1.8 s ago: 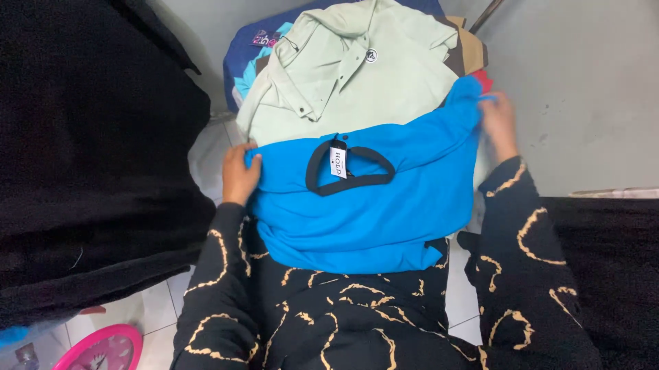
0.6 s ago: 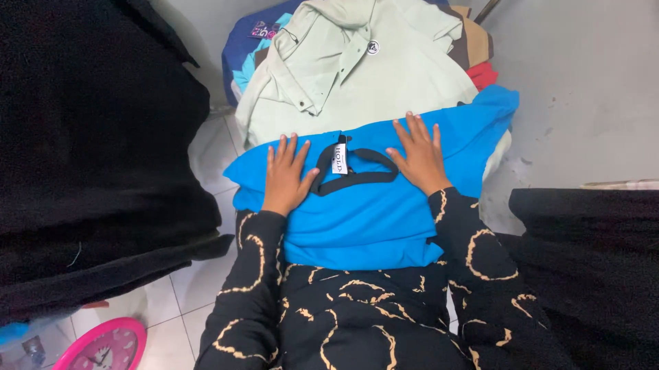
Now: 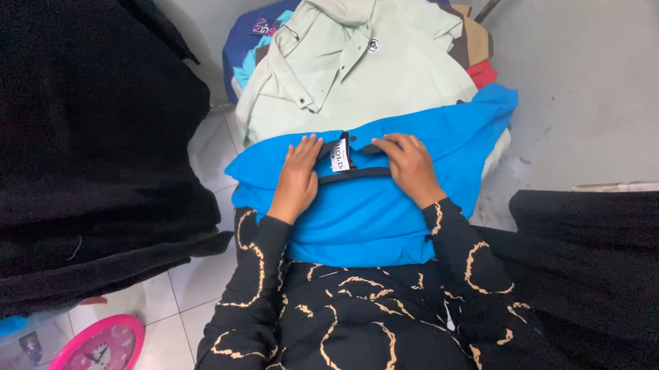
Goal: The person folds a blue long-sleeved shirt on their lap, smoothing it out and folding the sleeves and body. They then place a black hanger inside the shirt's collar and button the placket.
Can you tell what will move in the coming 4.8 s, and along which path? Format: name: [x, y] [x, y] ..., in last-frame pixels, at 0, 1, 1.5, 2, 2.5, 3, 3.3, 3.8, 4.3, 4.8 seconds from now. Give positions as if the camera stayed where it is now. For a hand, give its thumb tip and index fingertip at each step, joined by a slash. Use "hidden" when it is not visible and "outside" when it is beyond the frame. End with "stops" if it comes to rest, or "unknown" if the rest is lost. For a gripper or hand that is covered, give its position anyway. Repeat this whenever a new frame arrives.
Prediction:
left hand: [309, 172]/[324, 138] [310, 172]/[304, 141] [327, 180]/[333, 157] [322, 177]/[325, 168] [333, 162]/[322, 135] [327, 163]/[293, 131] [327, 164]/[293, 133] [312, 169]/[281, 142] [342, 176]/[321, 143] [340, 174]/[315, 142]
right hand: [391, 152]/[372, 140] [363, 208]/[353, 212] [352, 142]/[343, 135] [346, 151]/[341, 143] [355, 147]/[353, 125] [368, 145]/[382, 116] [377, 140]/[393, 110] [368, 145]/[386, 116] [346, 164]/[364, 126] [348, 161]/[365, 125]

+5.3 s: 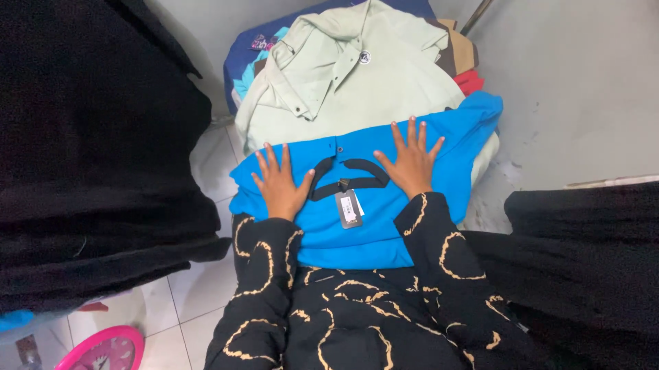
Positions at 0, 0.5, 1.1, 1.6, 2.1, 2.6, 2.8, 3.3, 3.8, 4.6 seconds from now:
blue shirt with black collar: [360, 195] [364, 193] [433, 165] stops
black plastic hanger: hidden hidden outside outside outside outside outside outside [358, 69] [350, 143]
left hand: [314, 173]/[287, 145] [313, 170]/[288, 143] [374, 99]/[347, 53] outside outside outside outside outside [265, 106]/[257, 74] [275, 162]/[274, 159]
right hand: [376, 152]/[393, 124] [375, 151]/[391, 124] [421, 110]/[421, 98] outside outside outside outside outside [460, 83]/[444, 67] [406, 144]/[399, 136]

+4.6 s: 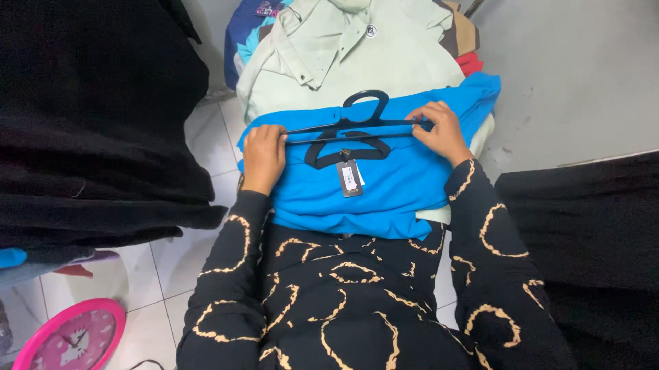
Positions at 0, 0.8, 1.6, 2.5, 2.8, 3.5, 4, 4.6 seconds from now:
black plastic hanger: [355, 127] [361, 130] [413, 139] [348, 135] [340, 137] [337, 141] [329, 148] [327, 147]
left hand: [286, 136]/[285, 134] [297, 138]/[297, 134] [309, 155]/[301, 155] [314, 148]/[311, 148] [314, 148]/[312, 147] [324, 152]/[322, 151] [335, 159]/[333, 158] [319, 169]/[324, 151]
right hand: [414, 129]/[409, 120] [388, 131]/[383, 124] [429, 153]/[425, 143] [367, 138]/[354, 135] [357, 143]/[343, 137] [354, 139]/[341, 137] [348, 147]/[339, 147] [349, 152]/[337, 149]

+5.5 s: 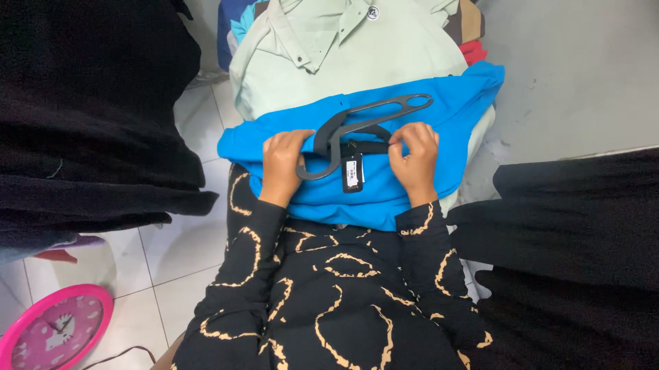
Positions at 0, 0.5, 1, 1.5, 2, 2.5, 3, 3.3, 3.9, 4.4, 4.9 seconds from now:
black plastic hanger: [327, 136] [329, 137] [325, 147] [319, 147] [315, 148] [313, 152] [315, 154] [317, 155] [317, 154] [326, 154] [345, 143]
left hand: [296, 153]/[314, 130] [295, 155]/[315, 135] [286, 163]/[307, 143] [281, 156]/[300, 141] [288, 159]/[305, 142] [291, 159]/[309, 144] [294, 158]/[313, 148] [298, 157]/[317, 149] [292, 162]/[311, 146] [298, 165]/[314, 148] [290, 162]/[304, 141]
right hand: [397, 144]/[392, 147] [387, 144]/[392, 128] [411, 134]/[412, 122] [431, 141]/[412, 123] [423, 142]/[410, 126] [412, 139]/[410, 126] [411, 134]/[409, 126] [395, 138]/[390, 127] [399, 148]/[391, 125] [399, 144]/[387, 127] [404, 136]/[399, 117]

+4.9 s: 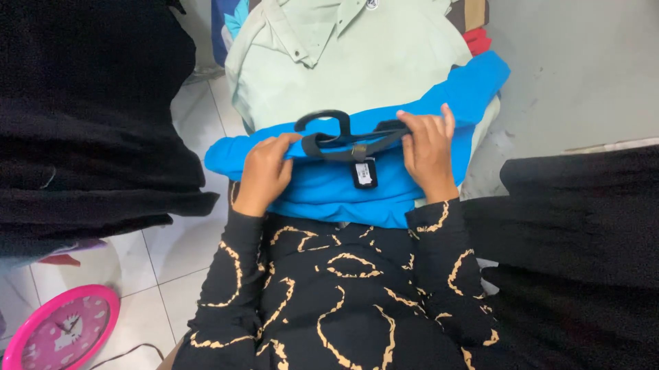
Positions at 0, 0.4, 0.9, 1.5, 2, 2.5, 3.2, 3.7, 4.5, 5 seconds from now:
blue shirt with black collar: [358, 166] [358, 169] [353, 133] [343, 122] [357, 110] [356, 116] [358, 116] [358, 117] [361, 109] [362, 119]
black plastic hanger: [343, 140] [353, 132] [353, 27] [332, 16] [335, 11] stops
left hand: [287, 160]/[300, 138] [286, 154]/[289, 127] [272, 62]/[261, 52] [272, 38]/[254, 37] [328, 89]/[310, 49] [302, 95]/[267, 54] [317, 94]/[291, 52] [333, 77]/[303, 36] [344, 105]/[331, 68] [315, 140]/[293, 106]
right hand: [403, 132]/[398, 112] [413, 128]/[413, 108] [418, 23]/outside [378, 16]/outside [336, 79]/[342, 50] [399, 78]/[422, 45] [364, 81]/[384, 43] [345, 73]/[368, 37] [344, 98]/[354, 64] [394, 119]/[419, 93]

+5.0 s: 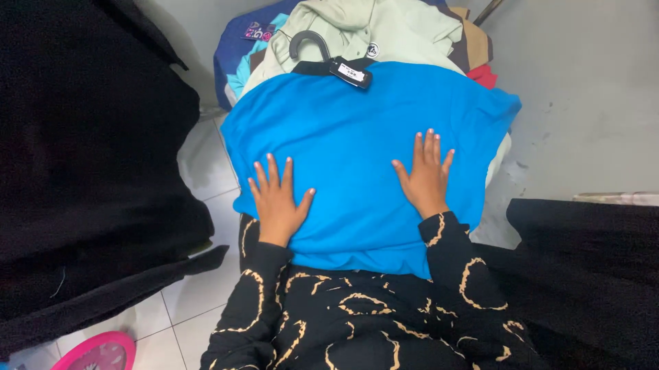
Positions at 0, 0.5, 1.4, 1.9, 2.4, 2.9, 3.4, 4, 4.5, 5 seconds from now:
left hand: [314, 192]/[291, 160] [350, 210]/[337, 177] [351, 210]/[339, 177] [337, 202]/[315, 167] [318, 188]/[292, 157] [344, 178]/[324, 144] [332, 169]/[307, 133] [332, 145]/[296, 113] [340, 131]/[311, 100] [307, 149]/[268, 121]
right hand: [394, 163]/[418, 135] [348, 193]/[356, 162] [352, 190]/[360, 160] [367, 178]/[386, 151] [382, 165]/[402, 138] [344, 166]/[356, 134] [356, 149]/[375, 116] [361, 121]/[384, 91] [336, 121]/[355, 88] [395, 121]/[427, 95]

